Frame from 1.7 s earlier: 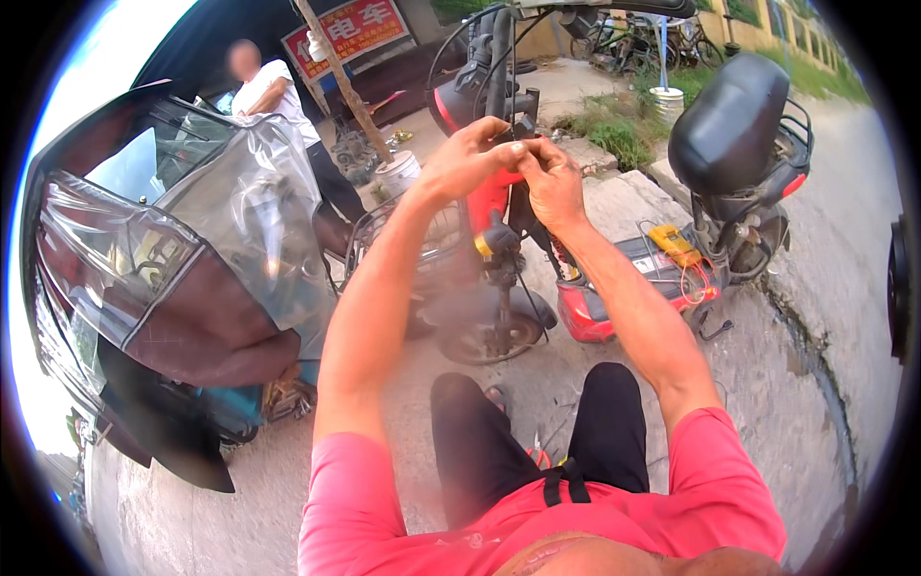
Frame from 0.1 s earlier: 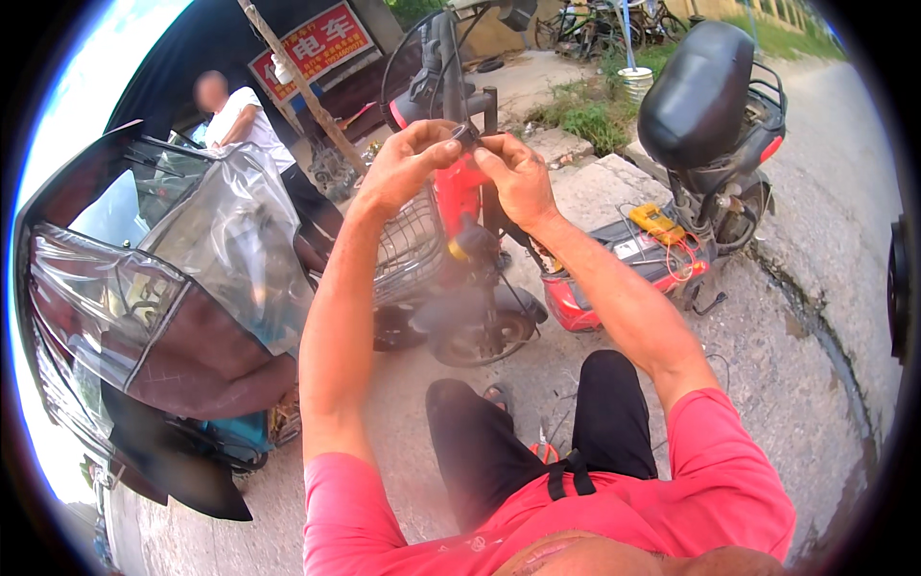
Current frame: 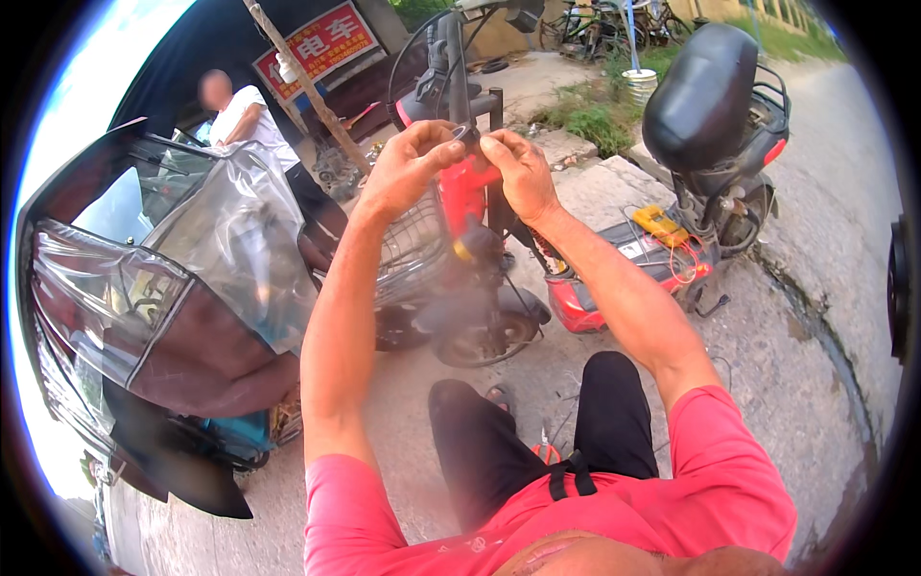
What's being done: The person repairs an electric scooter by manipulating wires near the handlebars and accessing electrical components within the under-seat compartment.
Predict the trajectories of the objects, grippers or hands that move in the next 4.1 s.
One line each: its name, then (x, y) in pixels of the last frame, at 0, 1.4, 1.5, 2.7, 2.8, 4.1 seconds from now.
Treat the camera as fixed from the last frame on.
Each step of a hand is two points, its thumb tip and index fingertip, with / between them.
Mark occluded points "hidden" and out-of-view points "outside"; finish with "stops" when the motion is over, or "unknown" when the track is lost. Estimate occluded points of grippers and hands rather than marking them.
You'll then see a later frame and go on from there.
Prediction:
left hand: (457, 145)/(455, 136) (481, 123)/(474, 114) (483, 124)/(480, 118) (459, 147)/(453, 137) (465, 152)/(461, 136) (463, 130)/(460, 126)

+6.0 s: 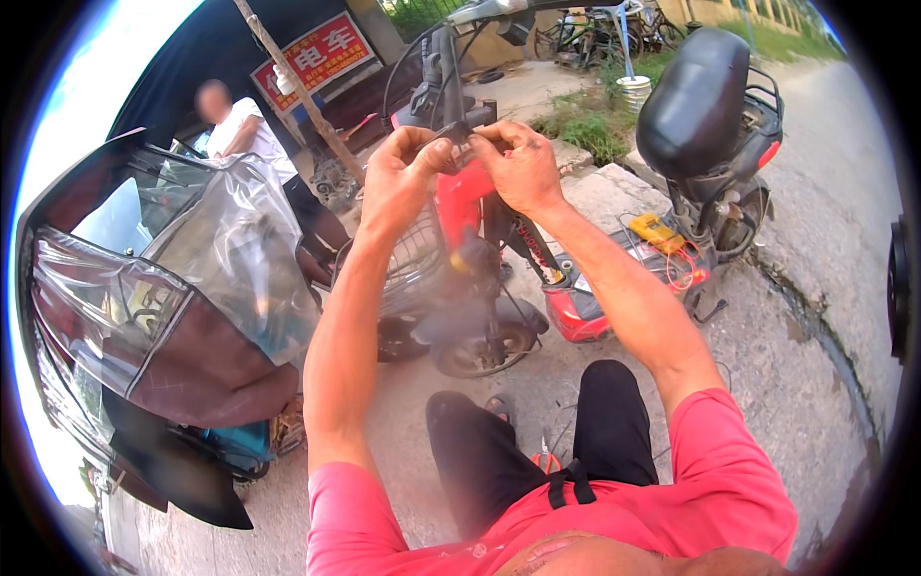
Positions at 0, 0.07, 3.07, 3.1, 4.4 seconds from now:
black electrical tape roll: (450, 137) (450, 141) (543, 329) (542, 343) (539, 405)
thin black scooter wires: (463, 145) (464, 148) (493, 126) (494, 128) (488, 123)
left hand: (449, 145)/(442, 144) (449, 140)/(441, 143) (556, 346)/(546, 323) (555, 359)/(546, 338) (547, 406)/(539, 403)
right hand: (474, 142)/(476, 136) (474, 143)/(476, 135) (464, 112)/(464, 124) (466, 112)/(466, 124) (450, 120)/(451, 126)

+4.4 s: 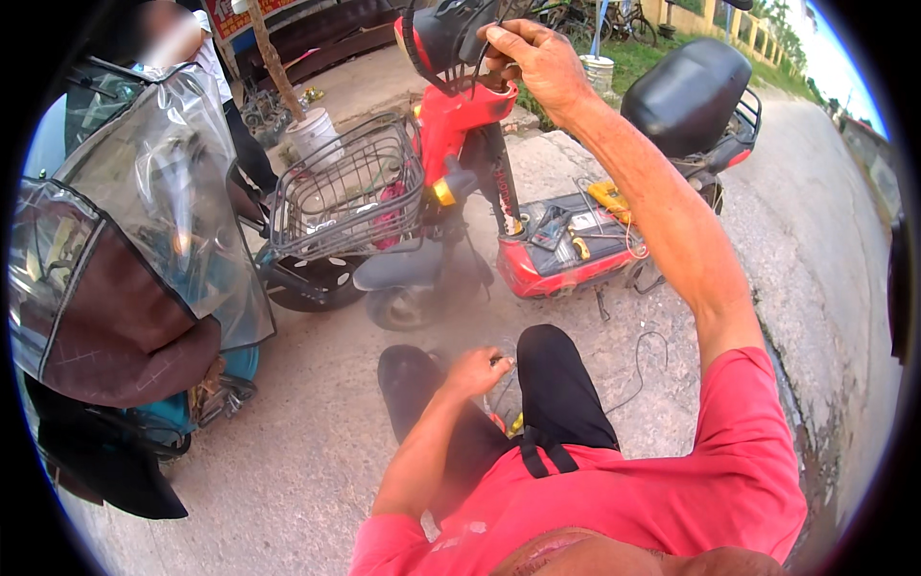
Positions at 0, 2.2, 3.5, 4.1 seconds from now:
left hand: (510, 363)/(497, 360) (506, 364)/(492, 361) (365, 215)/(354, 212) (354, 174)/(344, 174)
right hand: (490, 31)/(481, 40) (481, 104)/(485, 96) (538, 341)/(536, 335) (533, 340)/(532, 335)

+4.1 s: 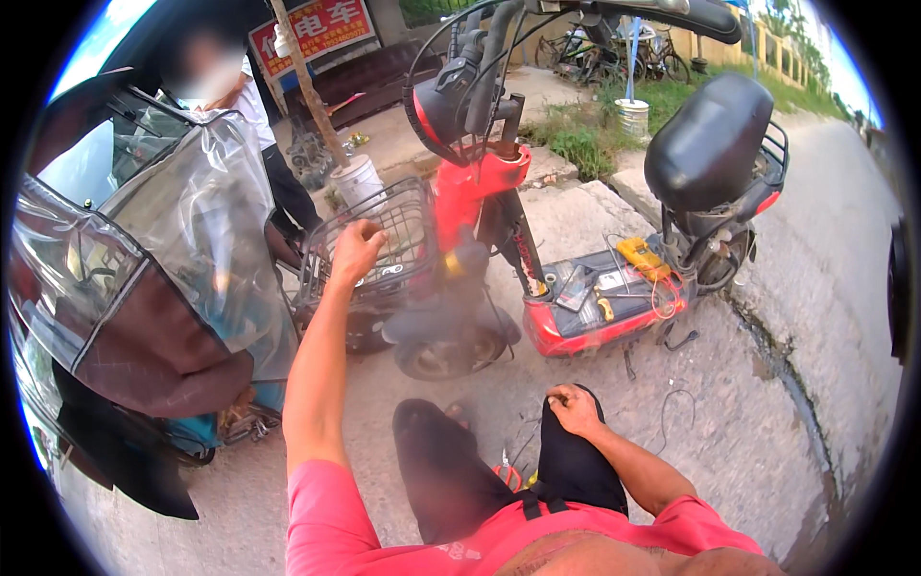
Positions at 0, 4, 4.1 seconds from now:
red scooter's steering assembly with wire basket: (468, 184) (491, 185) (489, 188)
left hand: (383, 233)/(376, 231) (559, 355)/(561, 342) (558, 356)/(560, 343)
right hand: (554, 398)/(554, 393) (542, 48)/(536, 23) (542, 45)/(537, 22)

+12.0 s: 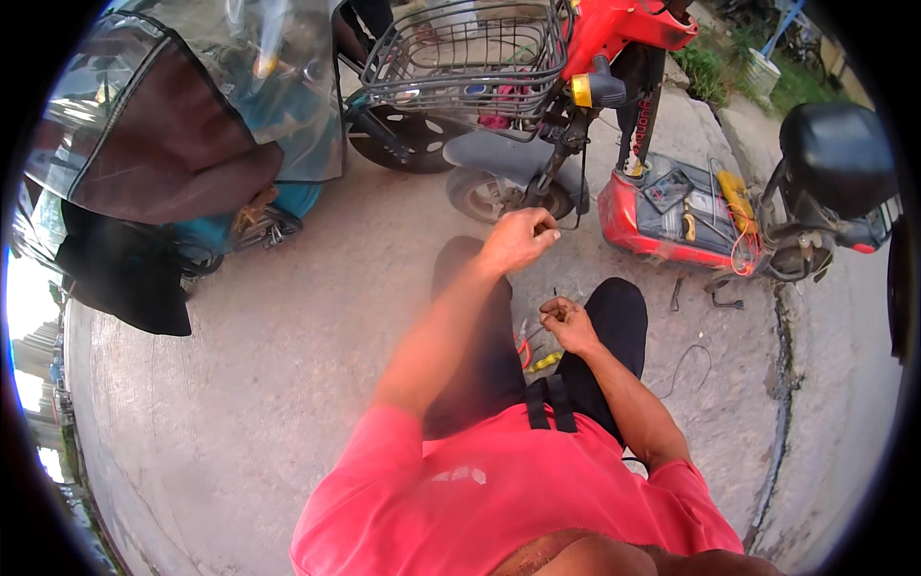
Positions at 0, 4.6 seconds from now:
red scooter's steering assembly with wire basket: (612, 23) (587, 18)
left hand: (553, 235)/(547, 225) (451, 76)/(456, 66)

